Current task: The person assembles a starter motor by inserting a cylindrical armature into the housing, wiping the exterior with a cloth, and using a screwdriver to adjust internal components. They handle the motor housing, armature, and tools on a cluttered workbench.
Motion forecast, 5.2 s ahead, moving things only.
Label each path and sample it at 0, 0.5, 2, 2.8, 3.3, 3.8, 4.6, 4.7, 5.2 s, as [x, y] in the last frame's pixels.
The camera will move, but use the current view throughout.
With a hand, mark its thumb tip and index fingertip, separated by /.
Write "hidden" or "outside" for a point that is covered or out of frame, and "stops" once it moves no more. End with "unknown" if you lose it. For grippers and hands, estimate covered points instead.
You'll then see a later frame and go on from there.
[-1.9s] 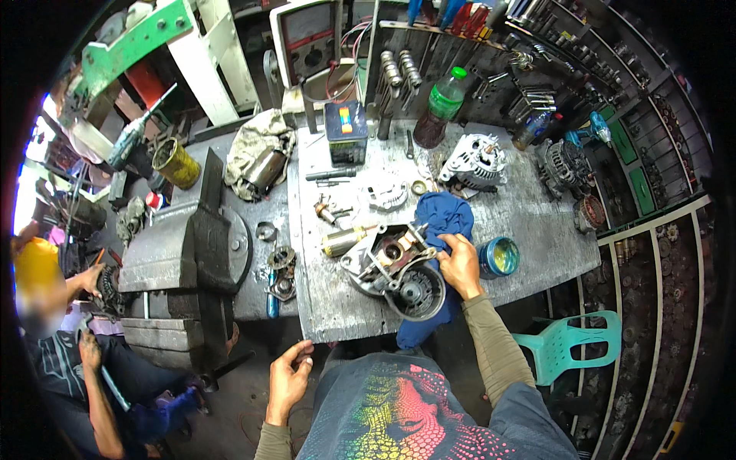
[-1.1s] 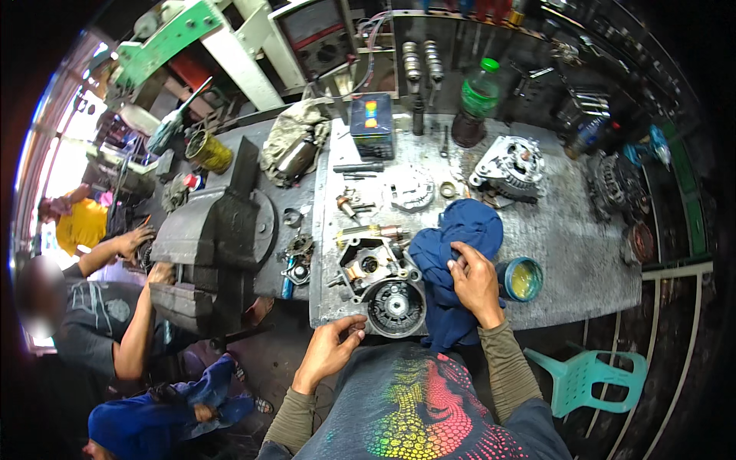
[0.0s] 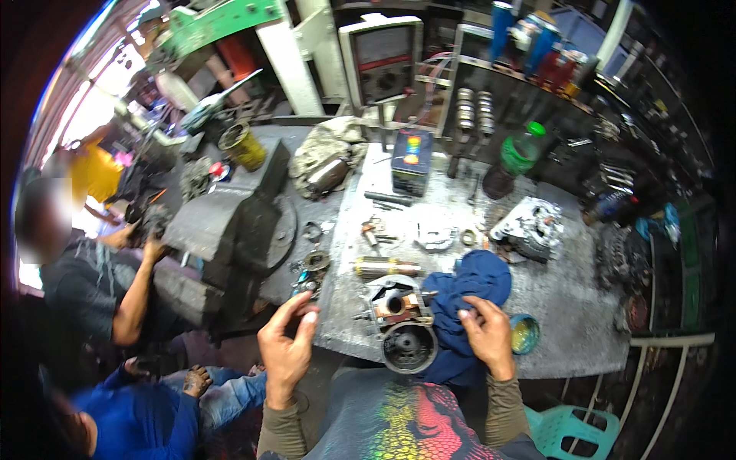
metal starter motor housing: [400, 321] [400, 321] [400, 321] [400, 321] [400, 321] [412, 328] [359, 187] [339, 180] [329, 198]
long metal screw: hidden hidden hidden hidden [384, 216] [388, 236] [399, 300] [375, 298] [371, 299]
left hand: [313, 315]/[307, 295] [319, 318]/[315, 298] [317, 331]/[311, 313] [314, 304]/[315, 286] [353, 313]/[354, 270] [388, 333]/[427, 305] [316, 194]/[373, 165] [266, 176]/[350, 152] [258, 203]/[325, 167]
right hand: [461, 314]/[466, 299] [468, 317]/[472, 304] [458, 310]/[459, 297] [385, 224]/[377, 215] [391, 220]/[390, 212] [492, 317]/[489, 313] [407, 321]/[414, 305] [388, 322]/[396, 305] [351, 327]/[366, 299]

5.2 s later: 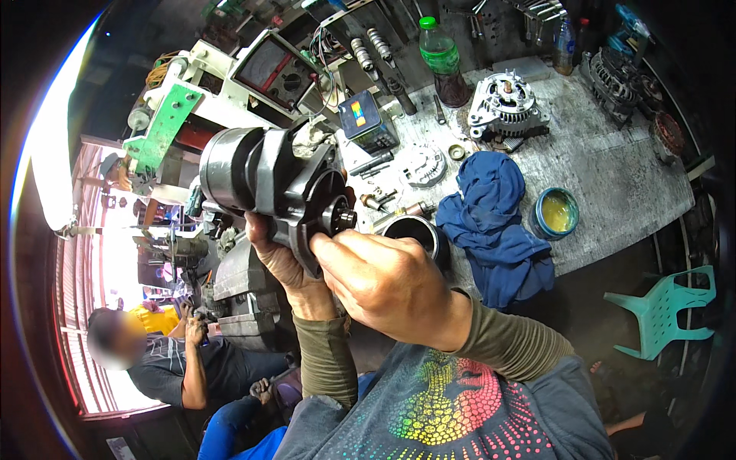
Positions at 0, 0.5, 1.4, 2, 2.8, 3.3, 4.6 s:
metal starter motor housing: [276, 190] [283, 192] [266, 232] [259, 277] [261, 244] [269, 247] [294, 251]
long metal screw: [334, 243] [325, 245] hidden hidden [297, 294] [308, 301] hidden
long metal screw: [377, 173] [377, 173] [377, 173] [365, 185] [334, 218] [335, 234] hidden
left hand: [230, 223]/[267, 173] [245, 219]/[277, 170] [241, 260]/[263, 220] [244, 304]/[264, 265] [231, 281]/[271, 220] [238, 287]/[277, 229] [275, 289]/[295, 244]
right hand: [331, 274]/[319, 242] [352, 260]/[337, 235] [323, 269]/[307, 253] [382, 178]/[383, 176] [338, 232]/[340, 201] [337, 245]/[341, 230] [353, 251]/[354, 249]

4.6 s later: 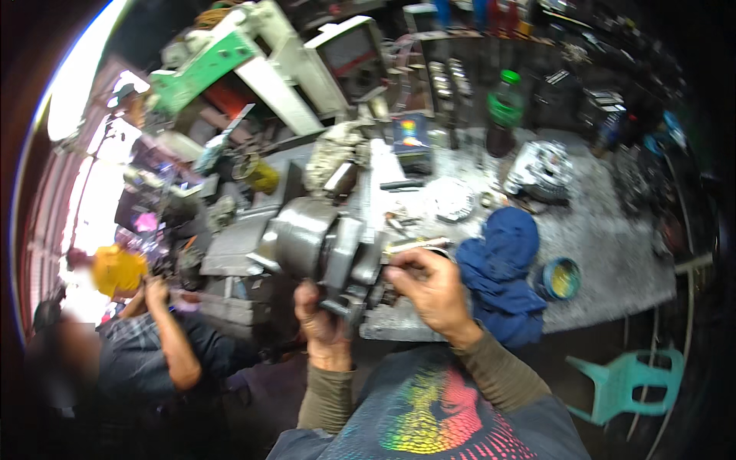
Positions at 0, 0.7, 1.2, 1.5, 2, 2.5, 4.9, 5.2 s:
blue cloth: [504, 274] [519, 278] [590, 308] [486, 295] [482, 306] stops
metal starter motor housing: [328, 253] [324, 266] [325, 263] [329, 257] [322, 256] [314, 252] [365, 242] [369, 233]
blue-handled screwdriver: hidden [487, 245] [487, 245] [487, 245] [475, 265] [463, 284] [478, 287] [478, 284]
left hand: [298, 287]/[326, 245] [297, 293]/[326, 249] [293, 285]/[327, 247] [295, 280]/[336, 238] [283, 281]/[329, 237] [273, 280]/[325, 231] [355, 266]/[382, 238] [362, 254]/[381, 230]
right hand: [389, 270]/[389, 267] [553, 266]/[550, 244] [656, 336]/[653, 290] [504, 293]/[504, 276] [513, 212]/[515, 185] [508, 299]/[503, 284] [514, 285]/[495, 278] [514, 279]/[499, 272]

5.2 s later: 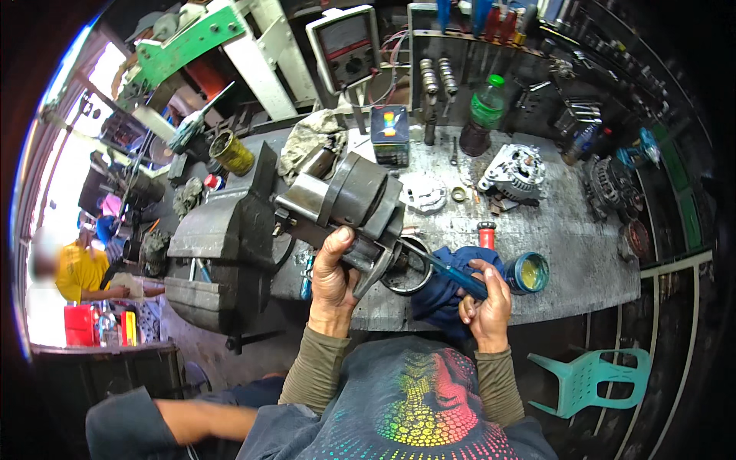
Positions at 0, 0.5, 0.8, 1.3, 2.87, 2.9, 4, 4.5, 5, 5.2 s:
metal starter motor housing: [347, 210] [355, 191] [357, 192] [355, 189] [338, 204] [339, 205] [333, 209] stops
blue-handled screwdriver: [449, 271] [446, 255] [448, 253] [447, 256] [436, 262] stops
left hand: [340, 230]/[359, 209] [353, 207]/[367, 198] [350, 208]/[370, 191] [341, 211]/[366, 189] [316, 221]/[342, 191] [316, 220]/[343, 191] [315, 225]/[339, 194] stops

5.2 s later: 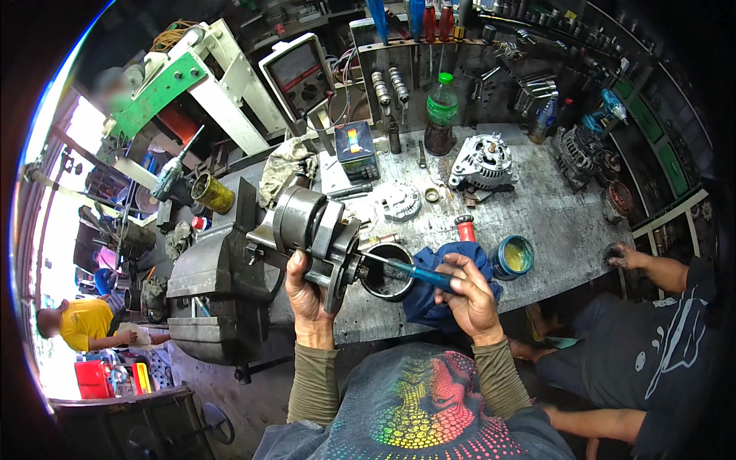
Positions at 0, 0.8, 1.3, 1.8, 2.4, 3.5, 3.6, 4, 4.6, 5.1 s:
blue-handled screwdriver: [416, 271] [415, 272] [417, 270] [416, 269] [416, 269] [415, 271] [416, 271] [414, 277] [419, 283] [406, 301]
left hand: [293, 254]/[313, 221] [294, 254]/[315, 220] [295, 253]/[315, 222] [290, 251]/[311, 219] [287, 252]/[308, 221] [288, 255]/[309, 222] [289, 255]/[309, 222] [289, 253]/[314, 218] [292, 246]/[319, 220] [298, 234]/[323, 209]
right hand: [469, 261]/[449, 258] [453, 269]/[438, 263] [463, 263]/[444, 258] [462, 261]/[445, 256] [464, 263]/[447, 254] [457, 265]/[438, 259] [459, 265]/[441, 259] [433, 294]/[434, 274] [432, 304]/[437, 283] [424, 323]/[426, 297]

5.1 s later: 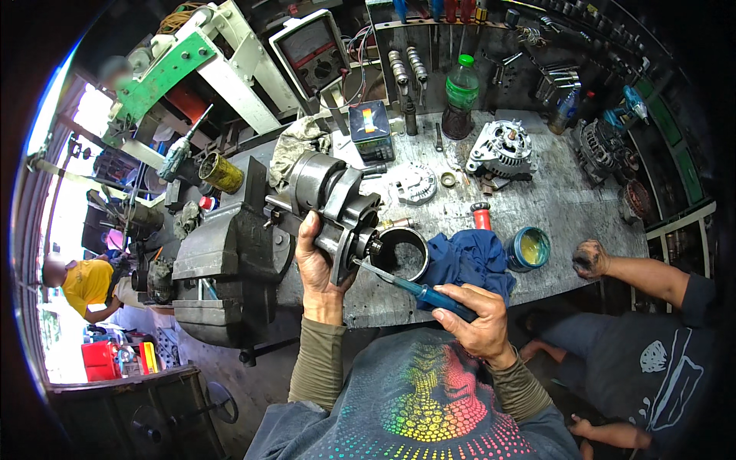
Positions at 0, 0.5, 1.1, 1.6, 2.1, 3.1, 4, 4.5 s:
metal starter motor housing: [329, 205] [334, 205] [337, 206] [342, 205] [346, 201] [343, 207] stops
blue-handled screwdriver: [419, 290] [428, 292] [430, 278] [438, 276] [441, 273] [433, 277] stops
left hand: [307, 215]/[335, 190] [309, 211]/[339, 192] [328, 214]/[343, 205] [341, 212]/[356, 202] [346, 210]/[364, 201] [339, 216]/[351, 209] stops
right hand: [435, 314]/[439, 287] [456, 312]/[464, 273] [489, 276]/[467, 265] [487, 273]/[465, 266] [498, 269]/[477, 261] [487, 280]/[469, 264] [486, 273]/[470, 260] [477, 285]/[464, 267]

